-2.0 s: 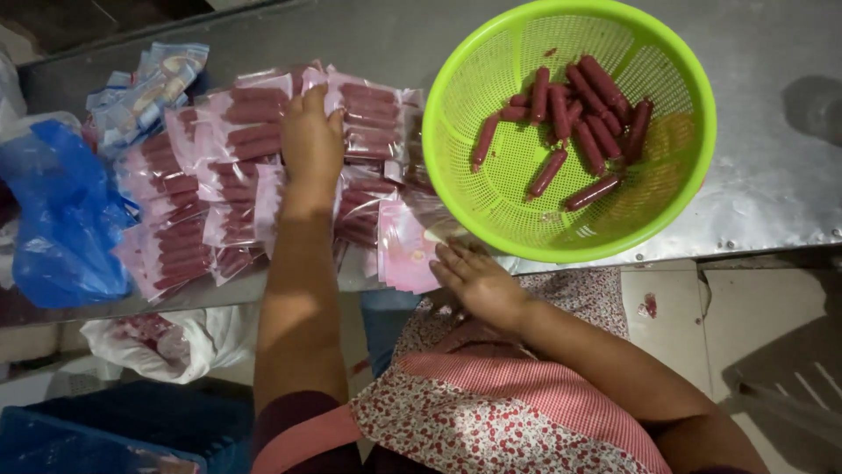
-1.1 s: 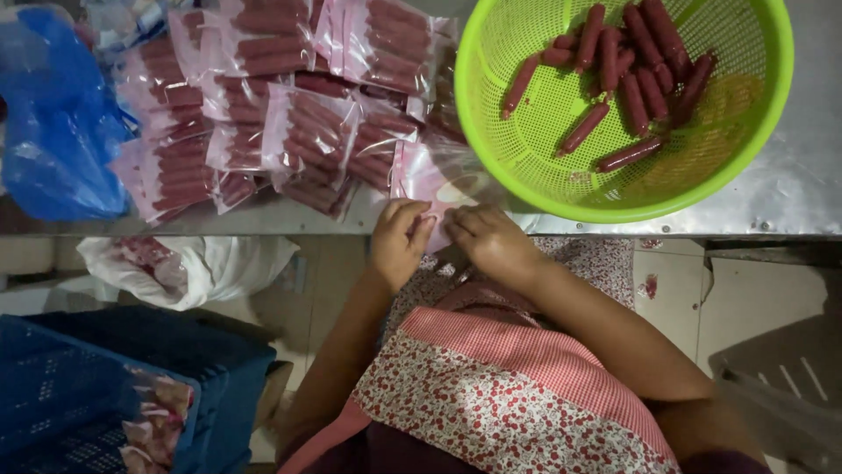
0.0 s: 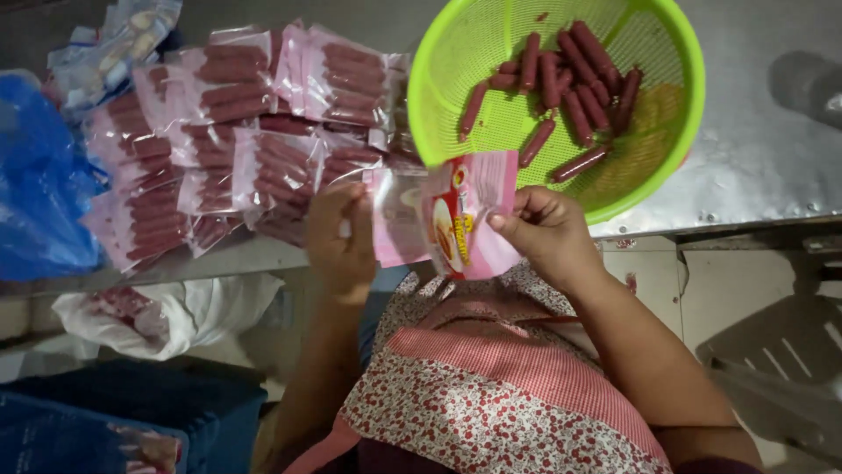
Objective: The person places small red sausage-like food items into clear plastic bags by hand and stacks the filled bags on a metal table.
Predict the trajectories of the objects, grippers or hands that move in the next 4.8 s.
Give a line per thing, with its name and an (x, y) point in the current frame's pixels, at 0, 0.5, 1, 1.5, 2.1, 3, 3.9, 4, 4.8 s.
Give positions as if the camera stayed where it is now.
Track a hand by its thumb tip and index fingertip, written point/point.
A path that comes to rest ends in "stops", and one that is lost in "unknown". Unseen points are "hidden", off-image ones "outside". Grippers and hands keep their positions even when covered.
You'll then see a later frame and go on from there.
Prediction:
pink printed clear plastic bag: (471, 215) (517, 225) (714, 180) (721, 195) (703, 198) (698, 81) (586, 121) (579, 127) (542, 149)
bunch of red sausages: (524, 71) (524, 71) (544, 64) (536, 54) (536, 67) (506, 91) (512, 154) (512, 151) (537, 148)
left hand: (368, 200)/(367, 188) (506, 222)/(495, 224) (582, 61)/(556, 31) (568, 65)/(564, 34) (554, 91)/(565, 67) (530, 119)/(538, 80) (543, 158)/(553, 130) (535, 157)/(555, 126) (534, 139)/(541, 116)
right hand: (484, 219)/(495, 211) (537, 197)/(532, 206) (774, 171)/(791, 168) (777, 192)/(793, 192) (760, 195)/(777, 190) (723, 89)/(725, 54) (556, 117)/(548, 106) (563, 114)/(557, 101) (549, 108)/(542, 105)

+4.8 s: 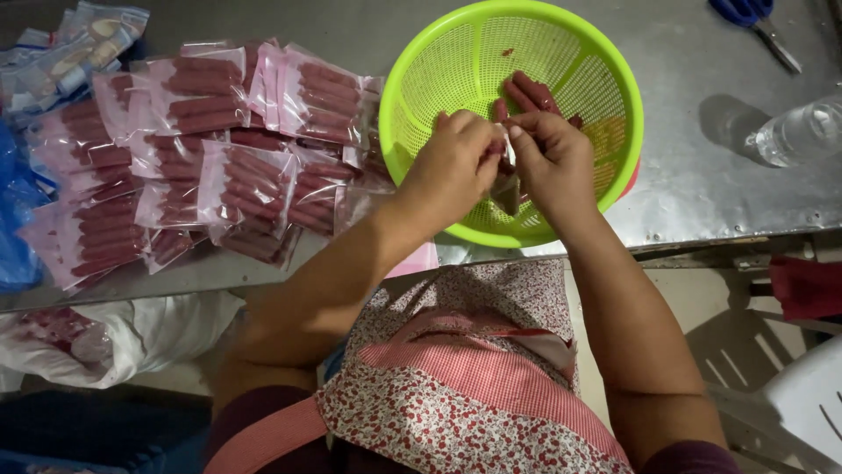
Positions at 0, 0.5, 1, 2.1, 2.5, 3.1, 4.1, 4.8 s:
pink printed clear plastic bag: (504, 169) (503, 171) (498, 149) (500, 141) (487, 154) (483, 177) (445, 174) (225, 63)
bunch of red sausages: (500, 169) (495, 184) (497, 166) (490, 157) (484, 161) (483, 180) (442, 179) (239, 67)
left hand: (497, 160)/(503, 138) (498, 163)/(507, 157) (494, 177)/(498, 144) (469, 171)/(470, 141) (476, 167)/(478, 99) (464, 160)/(471, 121) (439, 139)/(435, 139) (170, 33)/(180, 31)
right hand: (510, 131)/(503, 129) (555, 108)/(542, 106) (539, 125)/(515, 135) (555, 122)/(533, 125) (528, 166)/(498, 144) (492, 185)/(488, 149) (478, 146)/(439, 147) (413, 285)/(381, 260)

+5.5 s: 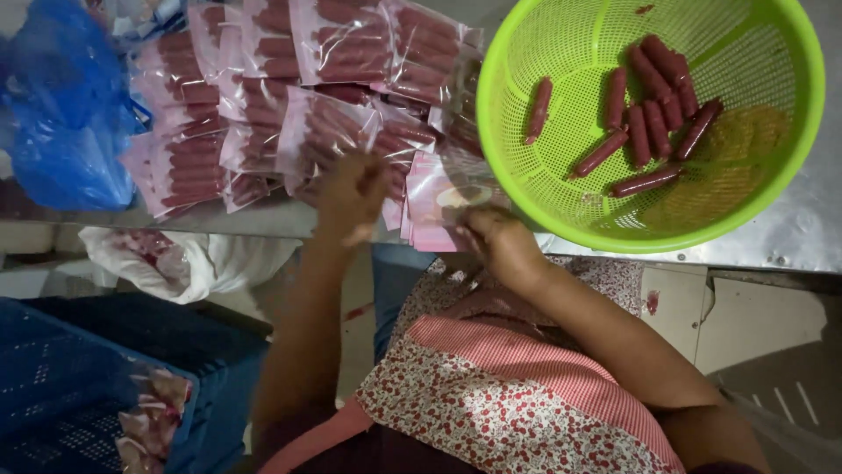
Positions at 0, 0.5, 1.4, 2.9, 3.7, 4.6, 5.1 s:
pink printed clear plastic bag: (450, 207) (445, 223) (776, 113) (829, 269) (830, 289) (662, 131) (678, 131)
bunch of red sausages: (628, 141) (628, 141) hidden (642, 145) (651, 127) (589, 171) (609, 187)
left hand: (395, 178)/(387, 167) (421, 216)/(392, 168) (762, 130)/(756, 122) (634, 168)/(656, 142) (636, 160)/(666, 153) (623, 135)/(636, 123) (648, 150)/(660, 155)
right hand: (457, 236)/(456, 228) (462, 227)/(463, 215) (831, 117)/(787, 142) outside outside (677, 127)/(673, 103) (666, 136)/(660, 117)

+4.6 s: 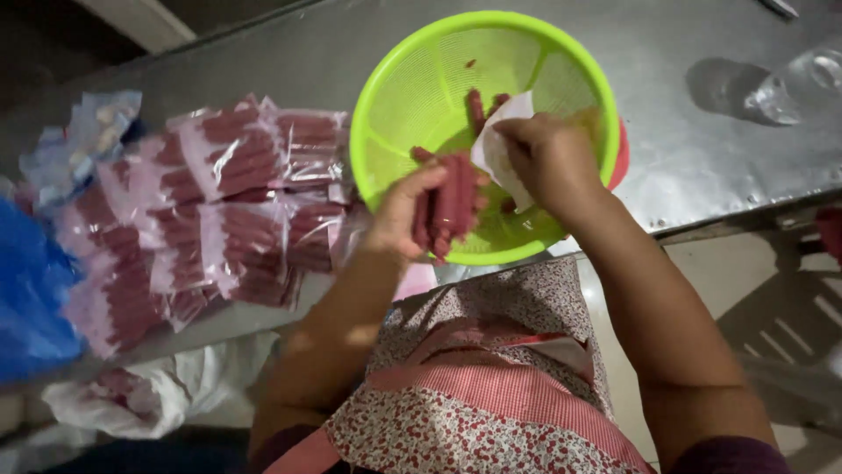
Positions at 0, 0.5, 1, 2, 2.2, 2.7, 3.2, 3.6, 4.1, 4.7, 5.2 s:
pink printed clear plastic bag: (507, 149) (519, 144) (500, 160) (486, 179) (472, 181) (445, 164) (452, 185) (451, 175) (461, 184) (441, 195) (362, 175)
bunch of red sausages: (447, 200) (460, 209) (465, 203) (481, 185) (465, 205) (449, 177) (455, 199) (447, 187) (458, 194) (444, 200) (367, 177)
left hand: (451, 167)/(469, 152) (464, 175)/(479, 175) (475, 189)/(492, 158) (459, 193)/(475, 156) (443, 181)/(459, 152) (427, 203)/(431, 141) (436, 249)/(442, 167) (422, 220)/(419, 179) (409, 199)/(416, 171) (378, 160)/(372, 124) (335, 151)/(351, 150)
right hand: (508, 143)/(497, 127) (503, 153)/(494, 140) (496, 159)/(486, 151) (494, 150)/(480, 144) (514, 142)/(501, 127) (498, 171)/(469, 161) (461, 193)/(455, 177) (475, 178)/(467, 178) (464, 177)/(450, 168) (476, 170)/(427, 168) (422, 236)/(400, 215)

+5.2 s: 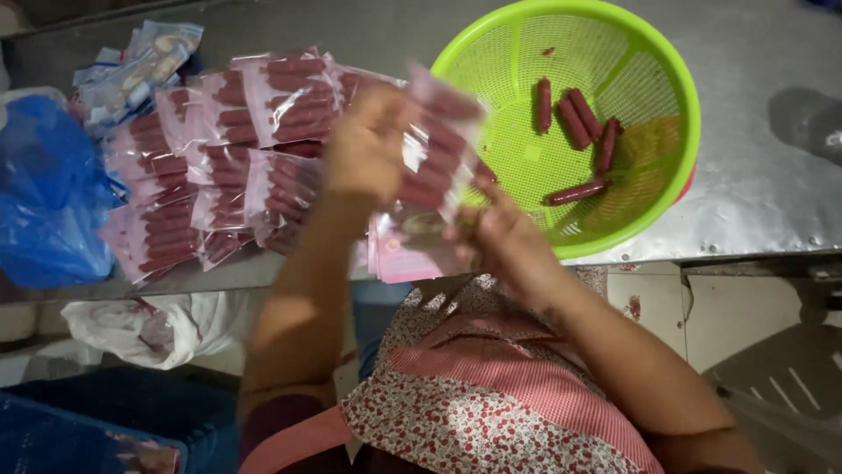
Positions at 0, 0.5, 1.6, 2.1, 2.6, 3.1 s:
pink printed clear plastic bag: (432, 142) (304, 89) stops
pink printed clear plastic bag: (421, 244) (421, 244) (413, 289) (608, 166) (757, 168) (771, 240)
bunch of red sausages: (435, 145) (316, 89) stops
single red sausage: (483, 172) (483, 172) (483, 172) (483, 172) (483, 172) (506, 158)
left hand: (416, 111)/(432, 112) (282, 81)/(266, 51) (357, 253)/(358, 241) (595, 216)/(591, 176) (677, 150)/(683, 139) (500, 160)/(498, 157)
right hand: (484, 214)/(455, 191) (440, 288)/(409, 261) (416, 268)/(423, 272) (602, 164)/(626, 183) (809, 167)/(833, 160) (823, 234)/(839, 233)

